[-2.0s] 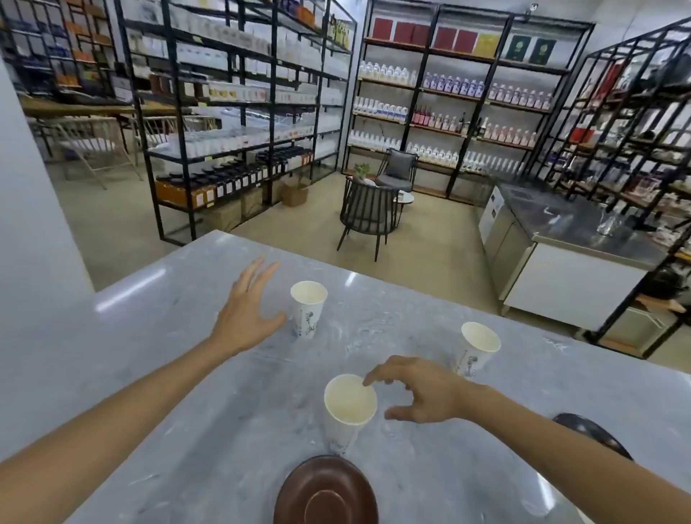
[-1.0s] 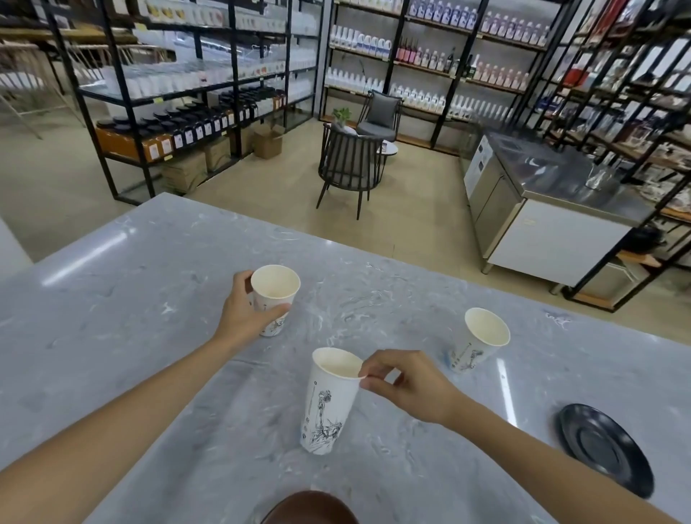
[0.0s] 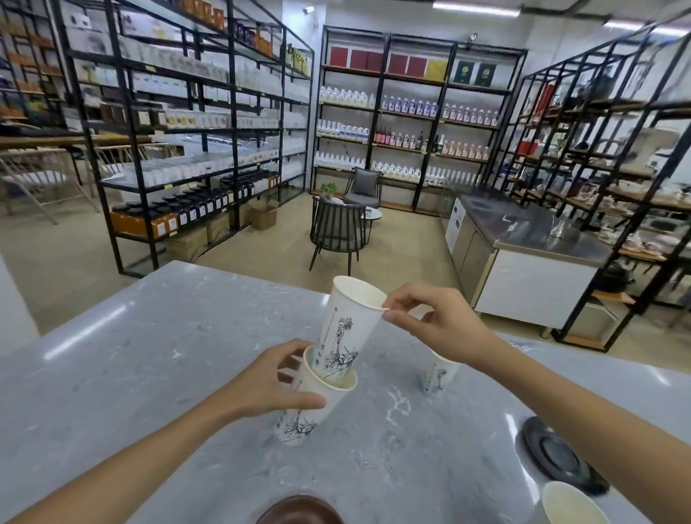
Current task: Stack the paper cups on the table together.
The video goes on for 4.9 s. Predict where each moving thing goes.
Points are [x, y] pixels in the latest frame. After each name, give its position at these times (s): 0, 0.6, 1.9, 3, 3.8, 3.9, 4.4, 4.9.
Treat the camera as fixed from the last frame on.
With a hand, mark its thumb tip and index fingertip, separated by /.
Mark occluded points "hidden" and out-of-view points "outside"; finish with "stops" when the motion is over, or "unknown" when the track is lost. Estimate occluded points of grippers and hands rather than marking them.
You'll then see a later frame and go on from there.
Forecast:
white printed paper cup: [313, 400] [356, 399] [369, 412] [389, 448] outside outside outside outside
white printed paper cup: [348, 327] [365, 351] hidden hidden hidden hidden hidden hidden
white printed paper cup: [441, 371] [441, 371] [429, 351] [405, 392] hidden hidden hidden hidden
white printed paper cup: [566, 508] [566, 508] [566, 508] [566, 508] outside outside outside outside
left hand: [325, 401]/[325, 351] [363, 384]/[360, 352] [377, 399]/[372, 372] [408, 437]/[393, 389] outside/[484, 517] outside outside outside
right hand: [386, 313]/[386, 311] [401, 357]/[396, 349] [452, 346]/[447, 341] [433, 411]/[422, 405] outside/[609, 522] outside/[608, 523] outside outside

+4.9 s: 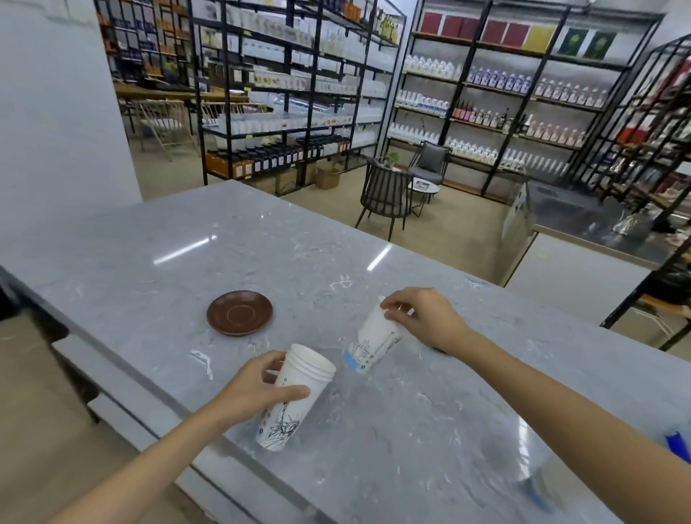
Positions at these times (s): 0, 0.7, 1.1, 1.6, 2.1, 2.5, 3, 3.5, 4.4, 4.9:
white printed paper cup: [290, 406] [322, 444] [340, 459] [405, 455] [473, 461] [494, 487] [475, 481] [493, 456] [398, 425] [204, 373]
white printed paper cup: [376, 338] [377, 377] [377, 395] [432, 400] hidden hidden hidden hidden hidden hidden
white printed paper cup: [551, 486] [551, 486] [551, 486] [551, 486] [551, 486] [563, 464] [545, 417] [511, 364] [376, 352] hidden
left hand: [305, 396]/[299, 363] [344, 440]/[345, 381] [366, 455]/[365, 393] [435, 454]/[423, 391] [499, 461]/[478, 412] [516, 483]/[488, 437] [499, 479]/[468, 428] [520, 450]/[487, 401] [408, 414]/[377, 375] [213, 405]/[178, 348]
right hand: [389, 312]/[384, 305] [386, 342]/[383, 339] [377, 390]/[375, 379] [437, 400]/[431, 387] [598, 447]/[589, 443] [616, 485]/[600, 475] [591, 409]/[580, 402] [561, 352]/[551, 344] [436, 388]/[423, 360] [248, 320]/[243, 291]

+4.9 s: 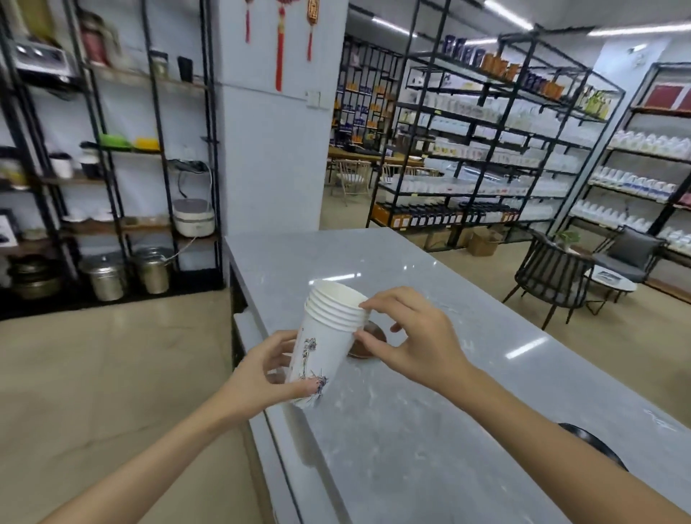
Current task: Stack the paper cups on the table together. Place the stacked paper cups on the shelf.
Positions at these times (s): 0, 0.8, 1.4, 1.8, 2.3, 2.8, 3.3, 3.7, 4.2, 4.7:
white printed paper cup: [320, 359] [200, 197] [192, 140] [171, 110] [152, 76] [170, 73] [185, 64] [184, 59] [189, 65] [191, 71]
left hand: [317, 387]/[309, 334] [204, 216]/[196, 188] [196, 154]/[186, 135] [176, 121]/[166, 107] [157, 87]/[149, 73] [175, 82]/[167, 70] [189, 73]/[183, 62] [189, 68]/[182, 57] [193, 74]/[188, 65] [194, 79]/[188, 72]
right hand: [363, 330]/[367, 306] [227, 169]/[230, 153] [211, 123]/[212, 111] [186, 92]/[187, 82] [167, 60]/[167, 52] [181, 61]/[182, 52] [193, 51]/[194, 44] [190, 46]/[191, 39] [194, 52]/[195, 45] [195, 58]/[197, 52]

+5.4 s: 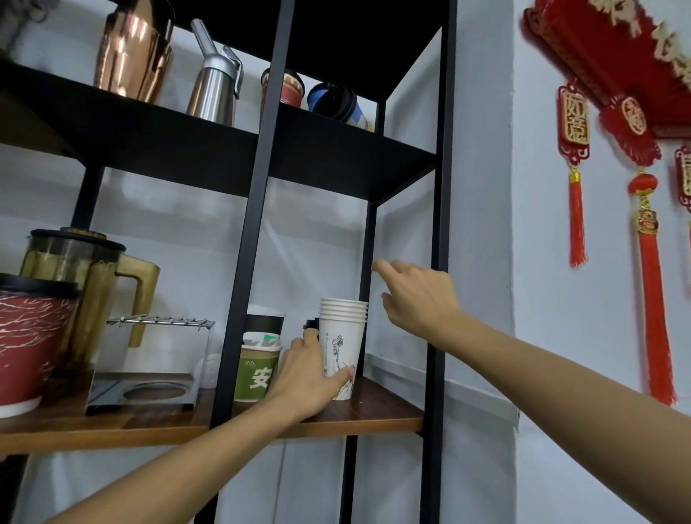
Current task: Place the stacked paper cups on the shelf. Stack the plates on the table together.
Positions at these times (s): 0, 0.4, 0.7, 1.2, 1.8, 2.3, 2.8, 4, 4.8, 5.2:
left hand: [352, 369]/[318, 335] [373, 366]/[353, 309] [411, 447]/[398, 369] unknown
right hand: [388, 292]/[381, 269] [427, 313]/[428, 267] [528, 382]/[524, 299] unknown

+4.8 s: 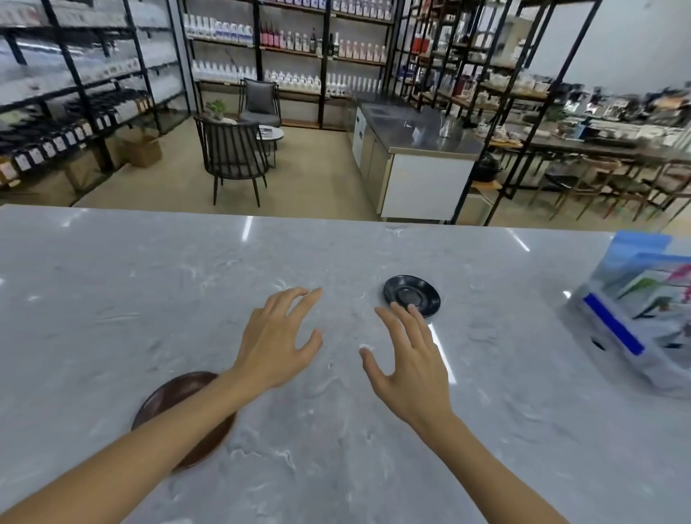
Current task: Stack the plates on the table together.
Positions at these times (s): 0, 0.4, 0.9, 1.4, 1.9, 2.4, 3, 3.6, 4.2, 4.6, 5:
black plate: [411, 295] [411, 295] [411, 295] [410, 305] [404, 320] [338, 349] [201, 393] [178, 417] [183, 419] stops
left hand: [318, 331]/[316, 292] [392, 309]/[378, 283] [399, 297]/[375, 278] [405, 319]/[381, 289] [400, 336]/[376, 286] [335, 367]/[311, 307] [196, 416]/[171, 346] [176, 439]/[152, 370] [177, 443]/[158, 379] stops
right hand: [364, 350]/[381, 309] [432, 307]/[439, 280] [434, 292]/[440, 270] [417, 308]/[417, 277] [414, 327]/[400, 282] [352, 365]/[335, 301] [213, 413]/[202, 334] [188, 438]/[173, 362] [193, 437]/[190, 380] [195, 432]/[201, 377] [193, 433]/[198, 372]

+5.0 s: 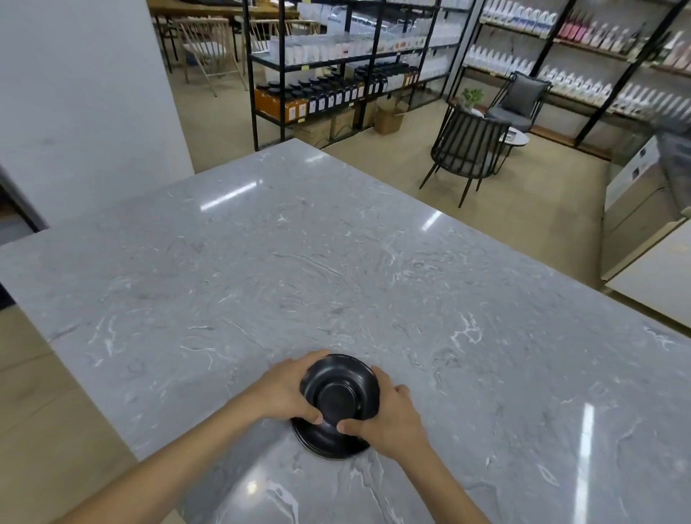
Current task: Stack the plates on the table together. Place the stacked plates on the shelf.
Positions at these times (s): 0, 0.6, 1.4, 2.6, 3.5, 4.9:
black plate: [337, 405] [282, 506] outside outside outside outside
left hand: [318, 424]/[333, 351] outside/[278, 429] outside outside outside outside
right hand: [336, 428]/[363, 368] outside/[296, 435] outside outside outside outside

